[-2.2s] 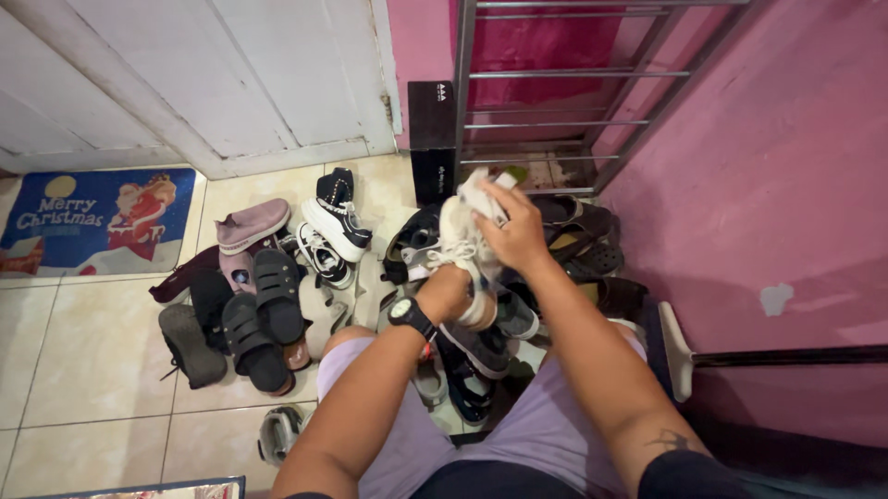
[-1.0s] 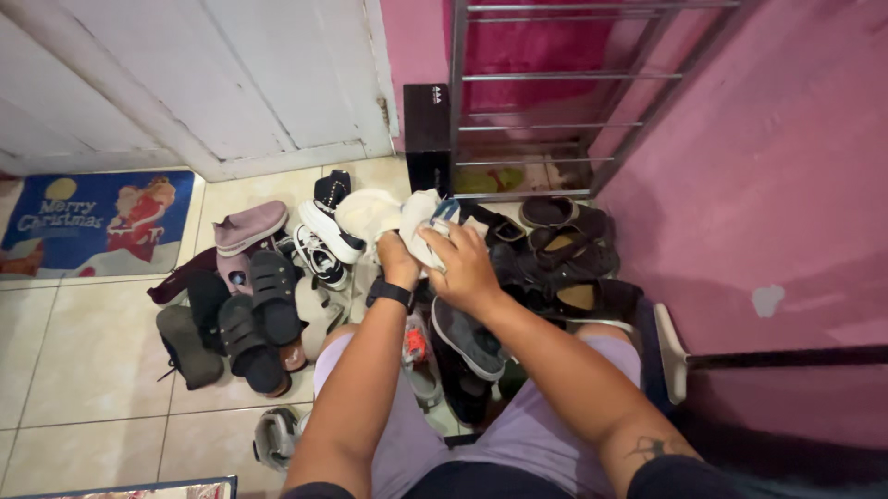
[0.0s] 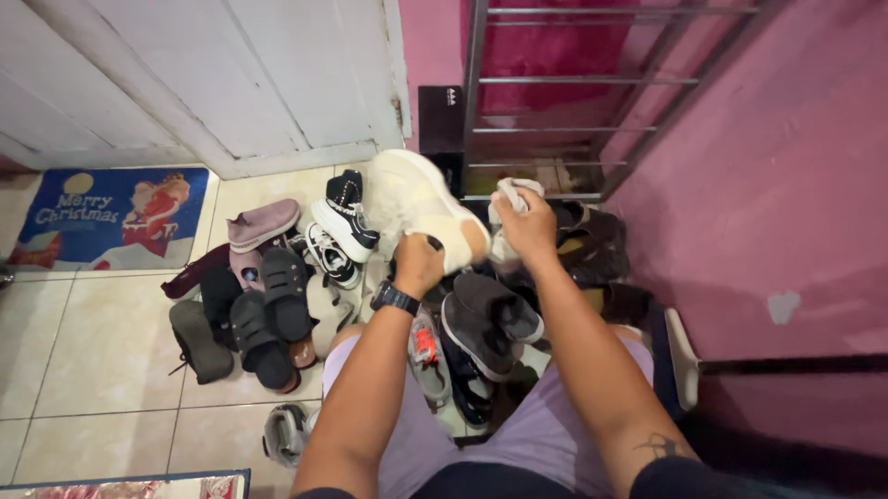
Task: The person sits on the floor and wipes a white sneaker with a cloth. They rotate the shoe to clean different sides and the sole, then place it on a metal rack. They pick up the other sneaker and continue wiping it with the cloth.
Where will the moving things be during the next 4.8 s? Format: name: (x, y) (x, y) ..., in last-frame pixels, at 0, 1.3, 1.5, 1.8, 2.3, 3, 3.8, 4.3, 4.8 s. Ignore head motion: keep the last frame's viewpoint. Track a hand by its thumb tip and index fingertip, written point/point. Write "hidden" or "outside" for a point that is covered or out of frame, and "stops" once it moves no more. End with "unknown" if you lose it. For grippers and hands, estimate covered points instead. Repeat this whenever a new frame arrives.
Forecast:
white sneaker: (423, 208) (454, 215) (453, 215) (448, 224) (457, 220) (457, 218) (416, 235) (414, 229) (402, 227)
white cleaning cloth: (511, 208) (496, 222) (495, 219) (489, 224) (500, 251) (512, 185) (448, 196) (453, 183) (444, 203)
left hand: (453, 242)/(440, 237) (431, 252)/(437, 255) (420, 247)/(433, 240) (407, 228)/(431, 220) (422, 234)/(428, 217) (408, 224)/(443, 216) (455, 250)/(455, 239) (452, 248)/(453, 250) (427, 234)/(431, 240)
right hand: (499, 200)/(506, 194) (474, 239)/(481, 190) (472, 250)/(479, 190) (466, 263)/(473, 197) (491, 230)/(500, 194) (505, 209)/(514, 183) (471, 230)/(464, 200) (482, 211)/(473, 191) (458, 240)/(455, 208)

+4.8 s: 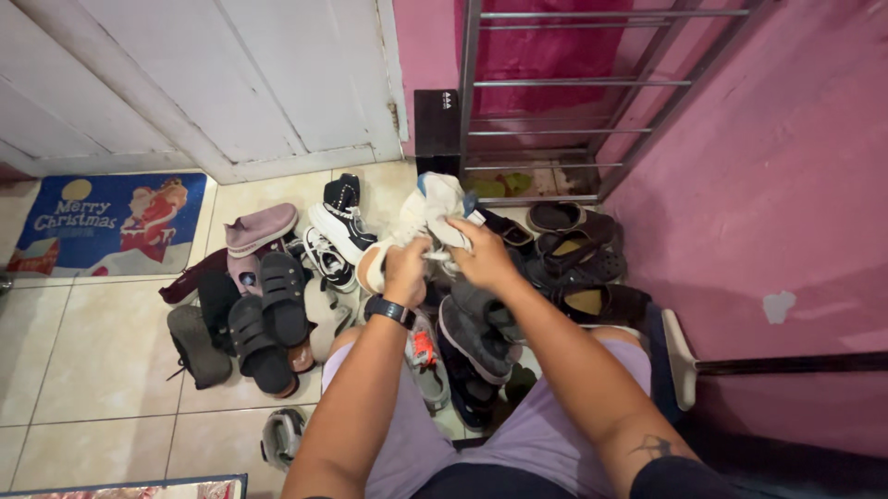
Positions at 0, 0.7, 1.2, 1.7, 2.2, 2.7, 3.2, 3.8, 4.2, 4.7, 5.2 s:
white sneaker: (402, 233) (409, 207) (428, 209) (440, 207) (415, 202) (418, 202) (436, 214) (429, 211) (446, 217) (445, 215) (366, 204)
white cleaning cloth: (443, 208) (449, 248) (478, 213) (487, 208) (469, 201) (449, 220) (475, 199) (457, 217) (469, 224) (490, 199) (448, 242)
left hand: (427, 239)/(431, 245) (394, 226)/(401, 212) (413, 233)/(424, 219) (455, 256)/(452, 240) (436, 247)/(436, 234) (431, 247)/(431, 231) (447, 258)/(443, 240) (442, 253)/(441, 242) (450, 257)/(453, 249) (453, 255)/(451, 237) (383, 222)/(377, 205)
right hand: (457, 244)/(454, 213) (451, 266)/(452, 225) (464, 231)/(493, 189) (472, 228)/(500, 193) (466, 236)/(483, 195) (453, 259)/(454, 223) (476, 231)/(485, 193) (462, 256)/(456, 216) (460, 277)/(461, 202) (476, 223)/(494, 179) (442, 258)/(453, 216)

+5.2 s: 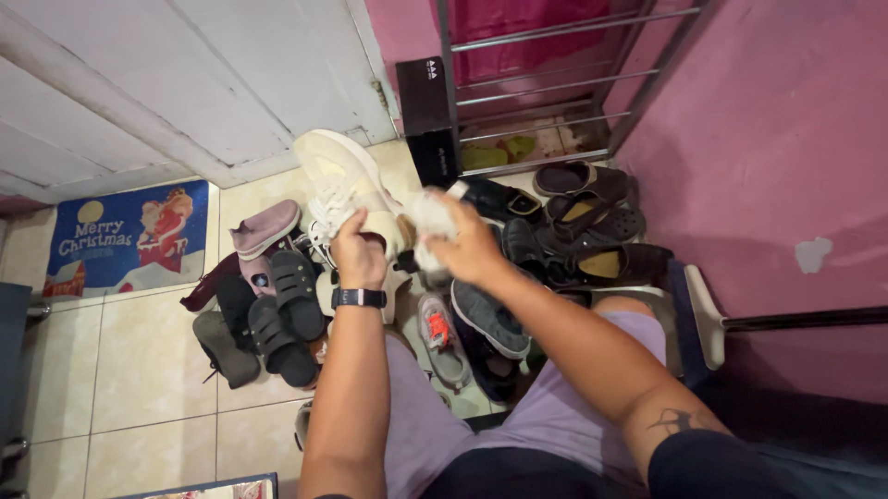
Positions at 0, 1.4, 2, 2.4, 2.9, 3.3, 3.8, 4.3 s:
white sneaker: (344, 191) (411, 221) (397, 236) (413, 229) (410, 228) (414, 223) (435, 210) (445, 208)
white cleaning cloth: (431, 223) (486, 174) (438, 214) (474, 184) (462, 194) (479, 181) (492, 174) (493, 178)
left hand: (364, 209)/(357, 191) (442, 237)/(443, 228) (441, 248)/(447, 232) (450, 253)/(456, 230) (445, 247)/(451, 226) (444, 239)/(449, 227) (437, 229)/(438, 228) (436, 235)/(447, 219)
right hand: (428, 241)/(434, 196) (477, 205)/(479, 159) (465, 238)/(430, 204) (482, 217)/(453, 182) (479, 223)/(449, 189) (481, 210)/(458, 175) (489, 193)/(491, 150) (478, 183)/(495, 152)

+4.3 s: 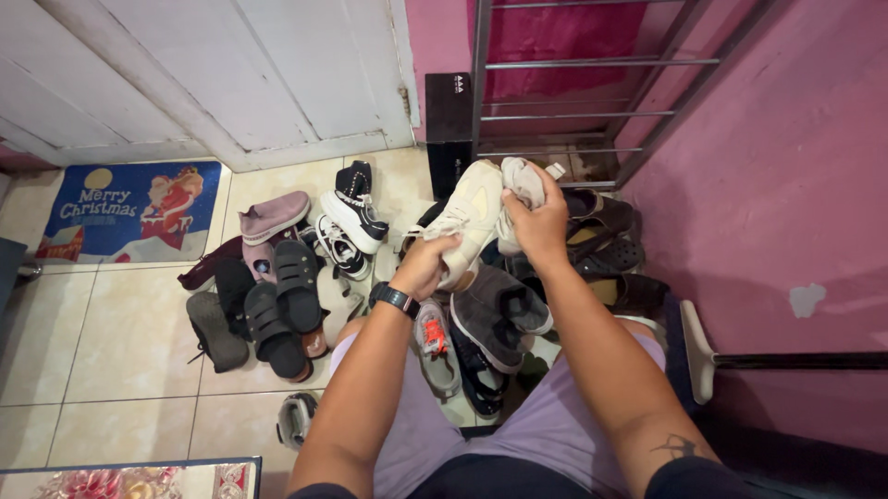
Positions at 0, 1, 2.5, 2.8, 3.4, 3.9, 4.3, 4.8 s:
white sneaker: (468, 215) (459, 207) (472, 210) (470, 220) (458, 218) (445, 211) (407, 200) (420, 209)
white cleaning cloth: (520, 190) (513, 201) (513, 202) (507, 204) (519, 180) (478, 209) (469, 220) (474, 210)
left hand: (457, 239)/(468, 226) (454, 241)/(460, 226) (460, 244)/(472, 233) (464, 266)/(470, 250) (472, 265)/(473, 243) (472, 263)/(471, 260) (445, 230)/(441, 222) (409, 208)/(418, 195)
right hand: (505, 193)/(525, 166) (500, 194)/(508, 180) (491, 211)/(483, 197) (488, 218)/(480, 202) (494, 199)/(515, 163) (466, 227)/(470, 200) (456, 241)/(449, 211) (460, 229)/(470, 197)

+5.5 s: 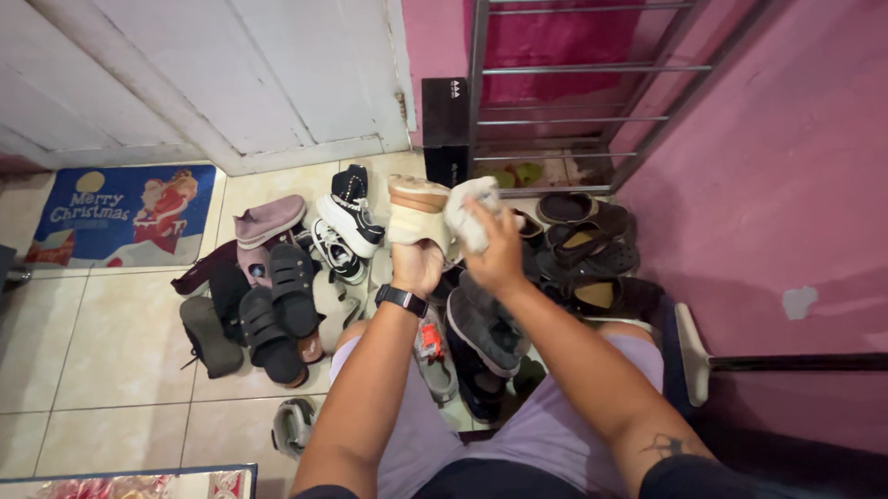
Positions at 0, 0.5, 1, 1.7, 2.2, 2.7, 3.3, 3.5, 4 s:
white sneaker: (419, 212) (416, 210) (417, 211) (421, 208) (422, 209) (424, 207) (431, 206) (432, 209) (471, 224)
white cleaning cloth: (472, 208) (466, 215) (472, 213) (464, 215) (458, 224) (458, 223) (467, 225) (489, 237) (509, 202)
left hand: (407, 210)/(422, 197) (405, 208)/(420, 193) (406, 208)/(423, 192) (413, 211)/(428, 199) (415, 210)/(431, 200) (416, 211)/(433, 200) (421, 209)/(436, 198) (418, 215)/(432, 201) (492, 271)/(481, 238)
right hand: (466, 233)/(470, 199) (463, 236)/(470, 204) (466, 235)/(476, 205) (456, 242)/(459, 211) (451, 251)/(453, 220) (454, 248)/(460, 218) (458, 244)/(465, 217) (488, 215)/(488, 207) (506, 200)/(516, 189)

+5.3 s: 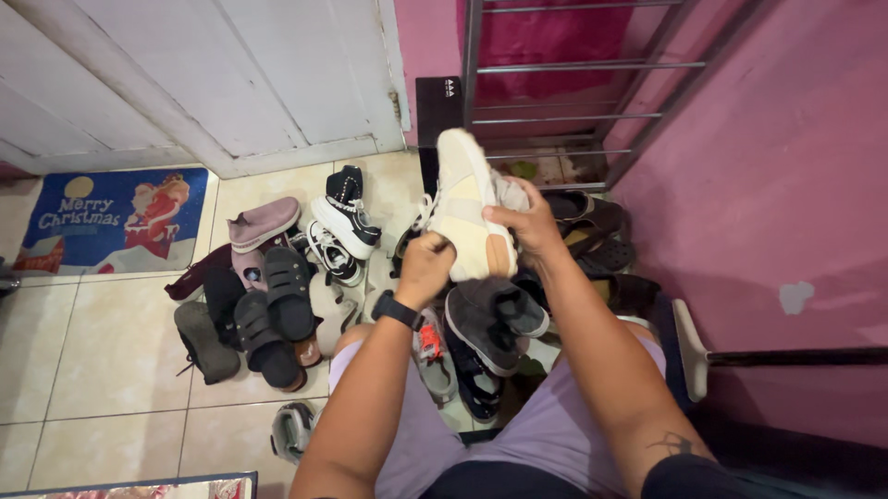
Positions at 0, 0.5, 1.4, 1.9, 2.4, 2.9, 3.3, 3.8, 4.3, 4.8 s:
white sneaker: (466, 208) (450, 207) (415, 192) (438, 200) (421, 198) (424, 198) (444, 201) (443, 203) (440, 199) (439, 194)
white cleaning cloth: (509, 197) (496, 205) (479, 215) (480, 221) (472, 220) (467, 232) (491, 192) (488, 193) (482, 206) (473, 216)
left hand: (452, 250)/(455, 246) (419, 227)/(442, 207) (430, 229)/(436, 229) (442, 243)/(447, 242) (430, 235)/(434, 230) (432, 238)/(435, 228) (446, 248)/(452, 244) (448, 243)/(452, 246) (445, 240)/(451, 239) (440, 235)/(447, 233)
right hand: (486, 212)/(498, 179) (476, 232)/(485, 184) (481, 212)/(488, 193) (479, 214)/(486, 189) (468, 222)/(477, 195) (466, 233)/(470, 200) (474, 222)/(477, 186) (472, 220)/(476, 183) (470, 222)/(473, 188) (472, 227)/(473, 191)

